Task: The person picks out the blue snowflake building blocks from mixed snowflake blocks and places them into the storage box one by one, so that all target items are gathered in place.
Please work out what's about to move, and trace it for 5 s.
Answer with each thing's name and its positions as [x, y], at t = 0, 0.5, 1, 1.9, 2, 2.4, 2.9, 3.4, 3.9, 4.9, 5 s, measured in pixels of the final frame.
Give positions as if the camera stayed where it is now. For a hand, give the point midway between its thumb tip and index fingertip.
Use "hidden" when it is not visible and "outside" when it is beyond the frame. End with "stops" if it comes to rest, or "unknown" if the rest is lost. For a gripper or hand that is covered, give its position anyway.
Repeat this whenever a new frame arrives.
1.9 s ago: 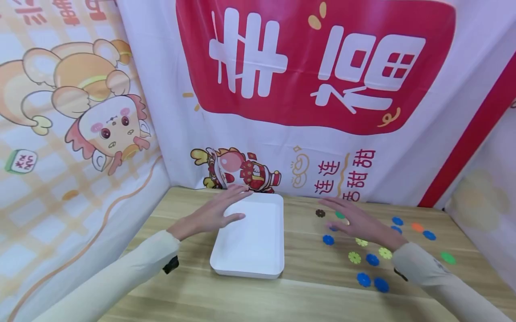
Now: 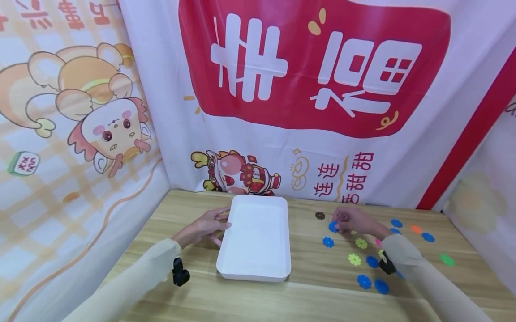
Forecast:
white storage tray: [256, 238] [259, 239] [261, 240] [265, 239] stops
blue snowflake block: [334, 226] [315, 210] [288, 206] [257, 211] [253, 211] stops
right hand: [330, 224] [313, 207] [287, 204] [255, 208] [252, 207] [250, 207] [275, 203] [311, 215] [329, 236] [325, 242] [325, 240]

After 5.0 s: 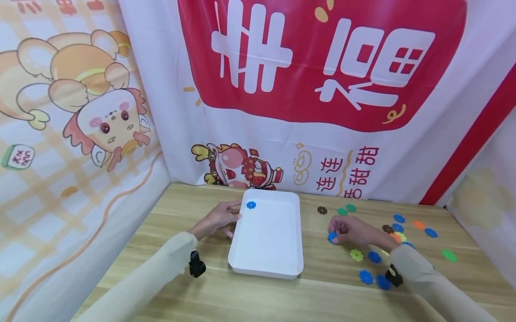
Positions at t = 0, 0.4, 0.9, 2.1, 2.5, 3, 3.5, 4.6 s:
blue snowflake block: [332, 237] [319, 217] [290, 202] [252, 216] stops
right hand: [327, 236] [316, 214] [290, 201] [252, 214] [249, 213] [254, 212] [272, 210] [352, 261]

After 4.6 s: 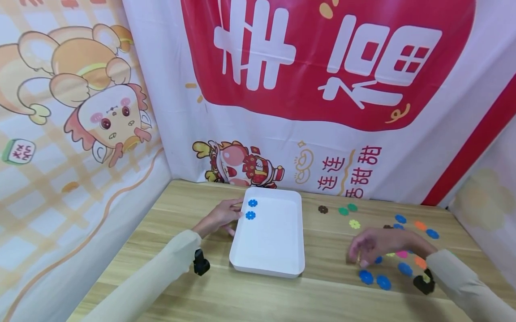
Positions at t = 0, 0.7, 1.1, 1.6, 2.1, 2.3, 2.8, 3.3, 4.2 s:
blue snowflake block: [366, 277] [360, 274] [356, 268] [347, 255] [331, 231] [320, 219] [287, 210] [262, 220] [249, 230]
right hand: [353, 261] [356, 270] [352, 266] [343, 250] [330, 228] [318, 217] [287, 206] [263, 216] [250, 224]

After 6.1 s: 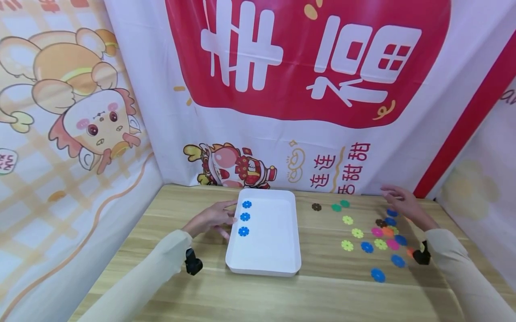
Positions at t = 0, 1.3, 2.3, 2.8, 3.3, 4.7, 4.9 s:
blue snowflake block: [392, 213] [391, 210] [375, 202] [347, 199] [323, 200] [252, 232] [245, 239]
right hand: [377, 190] [385, 211] [371, 200] [344, 195] [320, 197] [252, 226] [244, 232]

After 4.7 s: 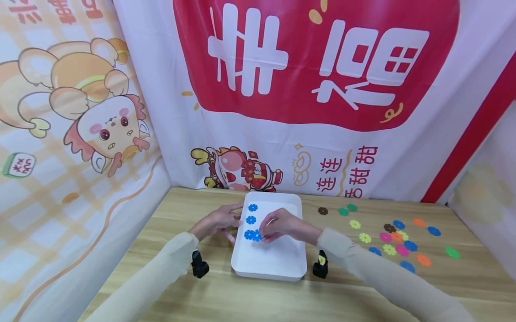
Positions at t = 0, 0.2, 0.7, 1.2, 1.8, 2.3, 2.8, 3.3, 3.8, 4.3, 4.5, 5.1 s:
blue snowflake block: [257, 235] [251, 242] [247, 249] stops
blue snowflake block: [399, 224] [399, 224] [399, 224] [399, 224] [399, 224] [399, 224] [399, 224] [399, 224] [399, 224] [398, 222] [398, 220] [387, 211]
right hand: [257, 229] [250, 235] [246, 242] [250, 239] [265, 232] [301, 216] [351, 199] [379, 211] [390, 221] [392, 222] [393, 222] [382, 210]

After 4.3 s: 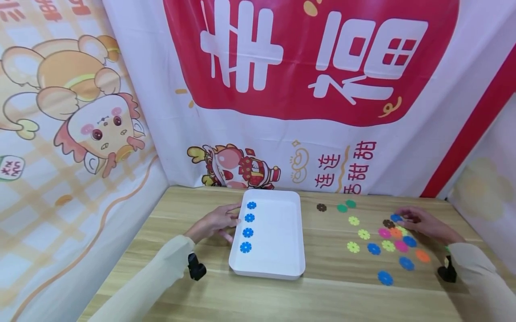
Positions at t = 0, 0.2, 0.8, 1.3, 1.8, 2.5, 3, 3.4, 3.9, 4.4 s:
blue snowflake block: [397, 218] [397, 216] [385, 207] [348, 198] [291, 215] [252, 259] [244, 264] [242, 268] stops
right hand: [391, 218] [392, 218] [382, 206] [346, 196] [291, 213] [251, 251] [244, 257] [245, 256] [262, 241] [301, 223]

